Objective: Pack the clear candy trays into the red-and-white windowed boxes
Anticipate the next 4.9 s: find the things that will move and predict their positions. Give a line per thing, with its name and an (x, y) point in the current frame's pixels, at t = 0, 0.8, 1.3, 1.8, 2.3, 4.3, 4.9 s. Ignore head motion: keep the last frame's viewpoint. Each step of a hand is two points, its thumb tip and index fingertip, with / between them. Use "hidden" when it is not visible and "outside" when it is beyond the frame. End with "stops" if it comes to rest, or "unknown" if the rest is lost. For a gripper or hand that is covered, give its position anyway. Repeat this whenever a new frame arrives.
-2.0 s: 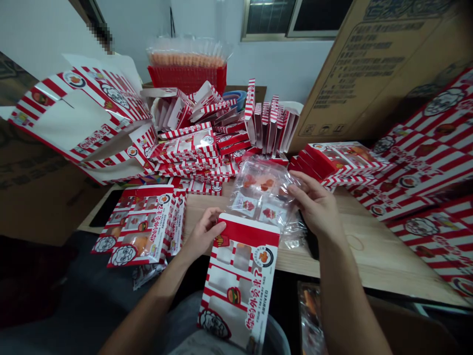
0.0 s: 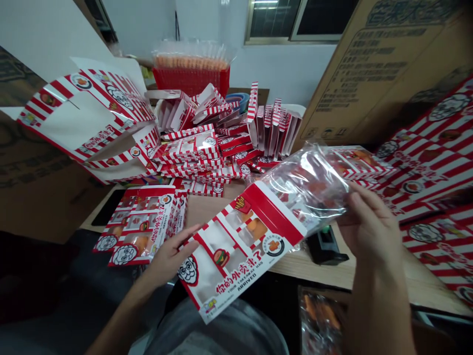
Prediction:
red-and-white windowed box: (238, 248) (222, 231) (230, 208) (217, 205) (223, 204) (154, 197) (168, 195)
clear candy tray: (296, 195) (300, 203) (316, 196) (304, 196) (307, 197) (213, 235) (213, 235)
left hand: (201, 239)/(203, 227) (151, 188)/(165, 194) (162, 198)/(165, 192) (156, 197)/(143, 184) (158, 195)/(142, 179) (105, 198)/(92, 183) (125, 195)/(114, 182)
right hand: (347, 194)/(350, 184) (348, 213)/(356, 201) (367, 212)/(388, 200) (351, 216)/(364, 201) (349, 221)/(363, 206) (235, 206)/(243, 185) (284, 229)/(275, 224)

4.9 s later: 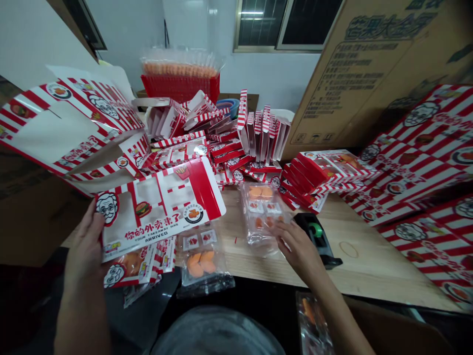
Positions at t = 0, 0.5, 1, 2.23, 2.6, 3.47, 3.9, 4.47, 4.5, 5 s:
red-and-white windowed box: (157, 207) (164, 208) (174, 212) (195, 248) (212, 240) (210, 207) (209, 221) (199, 221) (197, 222) (188, 229)
clear candy tray: (262, 210) (290, 202) (282, 212) (302, 241) (308, 224) (320, 201) (327, 205) (337, 210) (340, 211) (336, 225)
left hand: (108, 211)/(96, 197) (113, 215)/(104, 197) (125, 214)/(115, 198) (142, 216)/(134, 200) (157, 209)/(150, 194) (154, 205)/(142, 189) (142, 205)/(126, 189) (139, 211)/(122, 196) (137, 211)/(121, 196) (133, 217)/(119, 199)
right hand: (278, 237)/(269, 232) (339, 219)/(330, 219) (308, 215)/(319, 213) (342, 221)/(336, 200) (355, 199)/(337, 201) (280, 218)/(279, 205) unknown

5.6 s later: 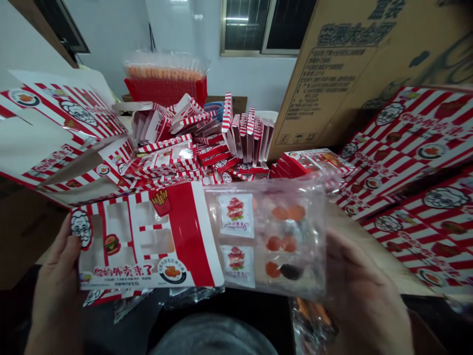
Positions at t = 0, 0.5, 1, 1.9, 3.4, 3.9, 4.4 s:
red-and-white windowed box: (144, 240) (193, 242) (198, 244) (155, 266) (83, 251) stops
clear candy tray: (188, 295) (188, 295) (188, 295) (188, 295) (188, 295) (222, 255) (233, 265)
clear candy tray: (248, 240) (188, 237) (191, 241) (152, 265) hidden hidden hidden
left hand: (92, 232)/(71, 215) (133, 227)/(120, 211) (146, 239)/(132, 216) (131, 263)/(142, 246) unknown
right hand: (345, 270)/(313, 225) (278, 252)/(256, 236) (262, 248)/(256, 247) (259, 219)/(257, 211) (240, 267)/(232, 261) (230, 254)/(235, 252) (267, 250)/(263, 244)

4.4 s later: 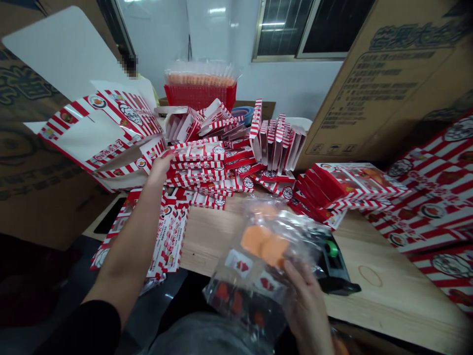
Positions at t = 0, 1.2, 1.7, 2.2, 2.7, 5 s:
clear candy tray: (255, 271) (304, 222) (315, 203) (289, 194) (276, 208) (141, 230)
red-and-white windowed box: (195, 153) (211, 246) (211, 282) (228, 295) (224, 299) (143, 229)
clear candy tray: (270, 212) (270, 212) (270, 212) hidden hidden (276, 234)
left hand: (170, 151)/(168, 151) (194, 192)/(195, 195) (202, 211)/(201, 216) (226, 223)/(228, 225) (219, 221)/(216, 228) (141, 203)/(139, 202)
right hand: (292, 263)/(287, 256) (330, 228)/(329, 228) (313, 212)/(309, 206) (301, 202)/(289, 196) (285, 222)/(280, 216) (285, 233)/(290, 236)

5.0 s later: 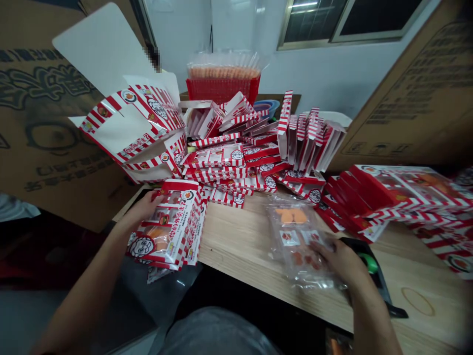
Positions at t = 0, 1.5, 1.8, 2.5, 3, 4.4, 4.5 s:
clear candy tray: (166, 223) (181, 236) (181, 236) (181, 236) (181, 236) (181, 236) hidden
red-and-white windowed box: (169, 222) (185, 235) stops
clear candy tray: (302, 240) (303, 244) (310, 245) (346, 197) (317, 221) (251, 297) (193, 263)
red-and-white windowed box: (216, 157) (216, 151) (213, 137) (277, 320) (268, 321) (256, 293) (196, 259)
left hand: (164, 196)/(162, 195) (191, 138)/(191, 138) (193, 139)/(193, 134) (275, 244)/(262, 257) (263, 245)/(254, 251) (234, 282)/(233, 253) (170, 247)/(173, 233)
right hand: (311, 240)/(316, 243) (343, 273)/(331, 258) (349, 267)/(343, 260) (361, 218)/(365, 219) (337, 241)/(331, 226) (315, 255)/(301, 252) (311, 249)/(298, 242)

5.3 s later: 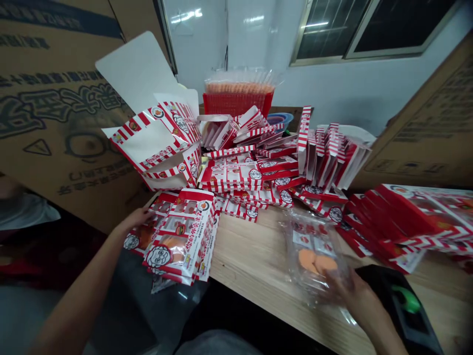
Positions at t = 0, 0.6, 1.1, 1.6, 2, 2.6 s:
clear candy tray: (314, 251) (328, 261) (333, 278) (374, 271) (336, 267) (379, 265)
red-and-white windowed box: (231, 174) (233, 173) (244, 206) (266, 271) (265, 313) (267, 322)
left hand: (153, 200)/(152, 202) (217, 178)/(214, 168) unknown
right hand: (329, 269)/(334, 270) (364, 281)/(364, 281) (348, 302)/(346, 292) (394, 302)/(393, 287) (317, 285)/(314, 278) (382, 268)/(381, 265)

